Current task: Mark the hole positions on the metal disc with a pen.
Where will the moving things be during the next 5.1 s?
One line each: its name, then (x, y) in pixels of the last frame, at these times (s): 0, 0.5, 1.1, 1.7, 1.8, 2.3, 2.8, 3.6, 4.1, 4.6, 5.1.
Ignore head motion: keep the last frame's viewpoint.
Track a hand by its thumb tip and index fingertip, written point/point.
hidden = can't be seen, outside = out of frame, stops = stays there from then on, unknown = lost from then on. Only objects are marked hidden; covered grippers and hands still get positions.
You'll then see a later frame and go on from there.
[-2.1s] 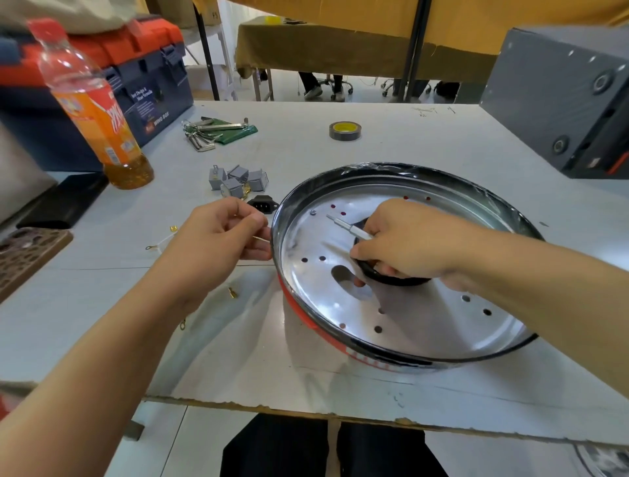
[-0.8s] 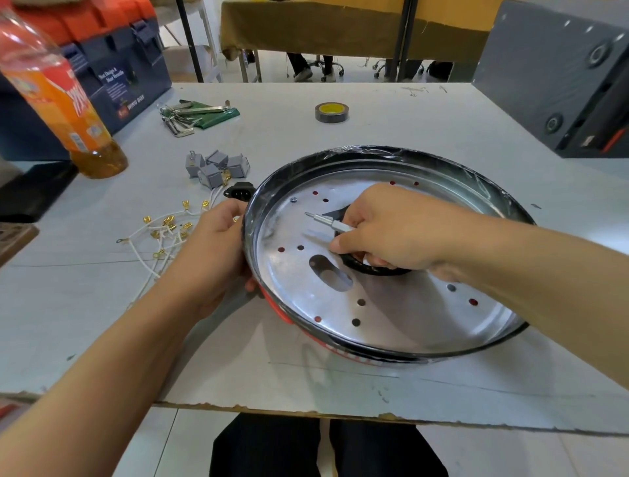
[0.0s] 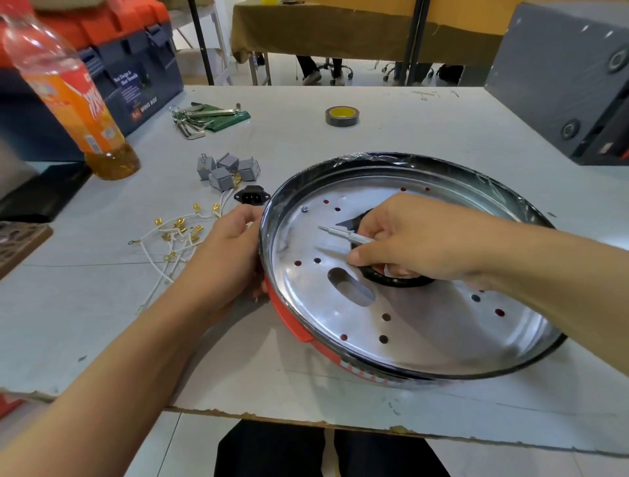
perforated metal disc with black rim: (409, 266) (409, 263) (410, 255) (406, 262) (405, 266) (414, 291) (417, 297) (422, 293) stops
slim silver pen-style screwdriver: (360, 239) (359, 237) (387, 238) (387, 252) (383, 253) (366, 259) (362, 259) (368, 259) (370, 259) (375, 260) (369, 259)
red cooker base with handles: (329, 352) (329, 350) (377, 364) (376, 376) (374, 378) (361, 403) (352, 401) (354, 393) stops
left hand: (274, 214)/(284, 228) (272, 212)/(280, 226) (244, 226)/(253, 234) (265, 265)/(277, 304) (264, 270)/(272, 310) (272, 244)/(279, 256) (275, 244)/(285, 256) (279, 241)/(295, 253) (278, 242)/(293, 253) (276, 241)/(291, 257) (279, 238)/(295, 251)
right hand: (341, 256)/(378, 265) (342, 253)/(375, 260) (363, 263)/(398, 278) (365, 280)/(392, 282) (361, 278)/(392, 281) (342, 287)/(380, 294) (340, 288)/(381, 290) (350, 292)/(375, 294) (352, 291)/(381, 293) (359, 293)/(384, 297) (351, 291)/(381, 295)

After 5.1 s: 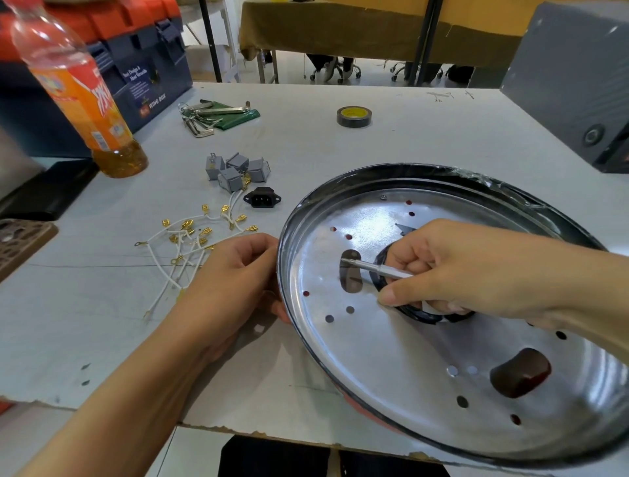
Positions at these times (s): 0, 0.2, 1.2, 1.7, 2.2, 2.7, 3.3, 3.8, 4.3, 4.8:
perforated metal disc with black rim: (448, 311) (448, 312) (453, 310) (449, 314) (449, 314) (449, 314) (437, 309) (435, 313) (437, 313) (446, 312)
slim silver pen-style screwdriver: (389, 271) (389, 271) (401, 239) (352, 177) (353, 167) (343, 226) (326, 248) (313, 249) (316, 248) (361, 215)
small silver screw: hidden hidden hidden (316, 201) (311, 196) (308, 244) (305, 292) stops
left hand: (292, 244)/(307, 258) (293, 245)/(309, 258) (259, 199)/(279, 185) (316, 198)/(317, 190) (307, 192)/(315, 191) (273, 221)/(278, 223) (289, 247)/(299, 237) (289, 255)/(296, 241) (289, 252)/(297, 241) (292, 250)/(300, 237)
right hand: (369, 304)/(402, 310) (369, 304)/(400, 309) (361, 256)/(379, 269) (316, 203)/(311, 207) (307, 199)/(310, 200) (320, 262)/(325, 270) (307, 294)/(325, 299) (304, 293)/(327, 289) (307, 298)/(323, 292) (342, 220)/(324, 213)

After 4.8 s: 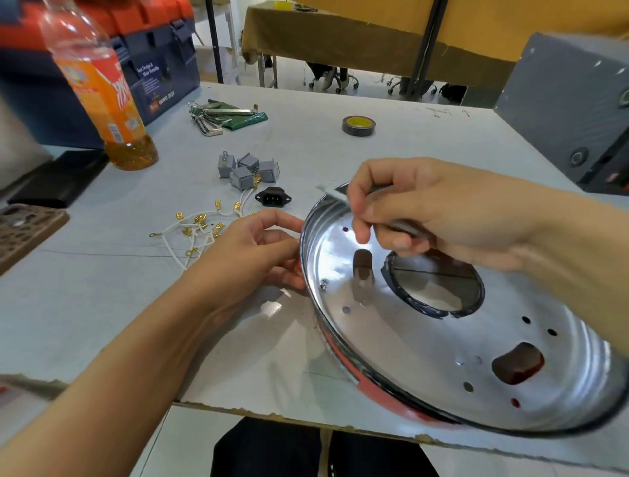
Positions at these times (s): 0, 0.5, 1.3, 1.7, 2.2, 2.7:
slim silver pen-style screwdriver: (378, 215) (368, 200) (358, 226) (347, 225) (341, 232) (335, 236)
left hand: (306, 247)/(315, 234) (314, 216)/(331, 234) (315, 220)/(333, 238) (314, 223)/(332, 237) (315, 223)/(327, 239) (311, 224)/(326, 241)
right hand: (359, 219)/(346, 211) (354, 195)/(331, 229) (332, 226)/(341, 242) (319, 233)/(327, 245) (323, 252)/(329, 233) (303, 250)/(344, 238)

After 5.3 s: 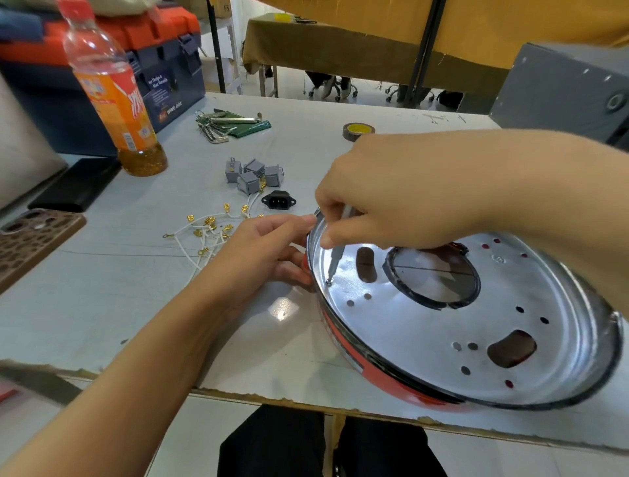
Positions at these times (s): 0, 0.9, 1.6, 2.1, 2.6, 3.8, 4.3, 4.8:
slim silver pen-style screwdriver: (340, 240) (350, 235) (338, 244) (342, 235) (339, 242) (347, 245) (339, 256) (349, 256)
right hand: (323, 250)/(332, 249) (327, 247)/(340, 245) (323, 237)/(339, 232) (321, 244)/(324, 242) (316, 240)/(325, 236) (324, 240)/(331, 232) (319, 238)/(343, 238) (330, 244)/(351, 243)

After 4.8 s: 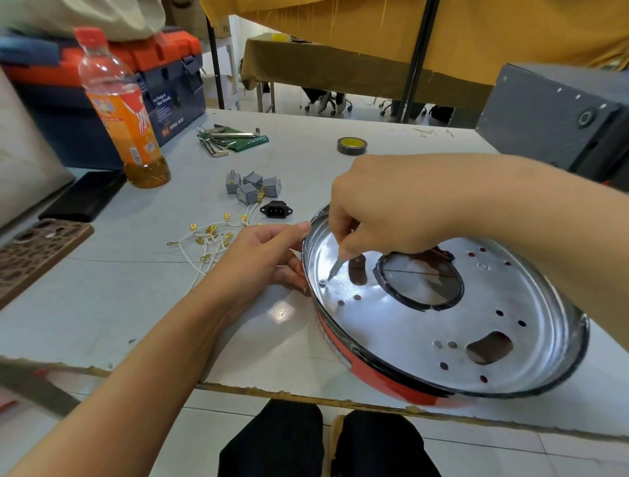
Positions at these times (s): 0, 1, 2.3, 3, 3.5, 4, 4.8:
perforated metal disc with black rim: (440, 291) (434, 289) (421, 268) (420, 269) (416, 268) (416, 270) (423, 282)
slim silver pen-style screwdriver: (341, 259) (408, 268) (396, 211) (388, 199) (401, 230) (396, 242) (366, 260)
red cooker base with handles: (378, 382) (387, 381) (394, 360) (400, 360) (392, 361) (386, 365) (387, 381)
small silver screw: hidden (264, 248) hidden (355, 227) hidden hidden (349, 291)
left hand: (310, 224)/(325, 248) (258, 240)/(267, 234) (313, 214)/(317, 205) (354, 224)/(356, 221) (309, 238)/(301, 200) (319, 227)/(318, 213) (312, 237)/(314, 214)
right hand: (323, 247)/(343, 247) (382, 288)/(426, 302) (369, 226)/(374, 251) (353, 221)/(354, 231) (376, 245)/(391, 257) (370, 258)/(374, 269) (341, 287)/(345, 292)

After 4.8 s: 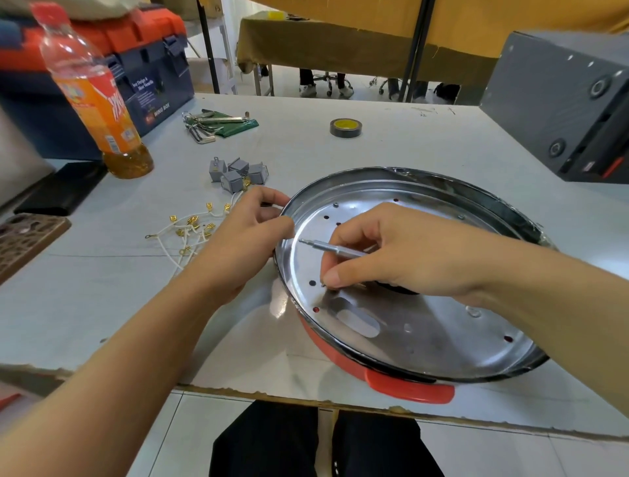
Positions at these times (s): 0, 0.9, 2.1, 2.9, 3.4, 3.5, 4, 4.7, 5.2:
slim silver pen-style screwdriver: (346, 252) (330, 267) (320, 266) (324, 216) (340, 239) (339, 240) (335, 244) (328, 248) (329, 248)
small silver screw: (325, 286) (315, 307) hidden (314, 310) stops
left hand: (294, 227)/(294, 202) (294, 224)/(300, 208) (296, 222)/(302, 209) (299, 221)/(303, 208) (296, 224)/(302, 209) (296, 223)/(302, 209) (294, 224)/(300, 208) (296, 224)/(303, 205) (290, 234)/(302, 213)
right hand: (318, 282)/(323, 287) (309, 303)/(312, 307) (301, 309)/(309, 307) (326, 234)/(297, 232) (317, 240)/(323, 264) (319, 243)/(324, 265) (314, 251)/(318, 267) (310, 270)/(312, 265) (312, 274)/(319, 267)

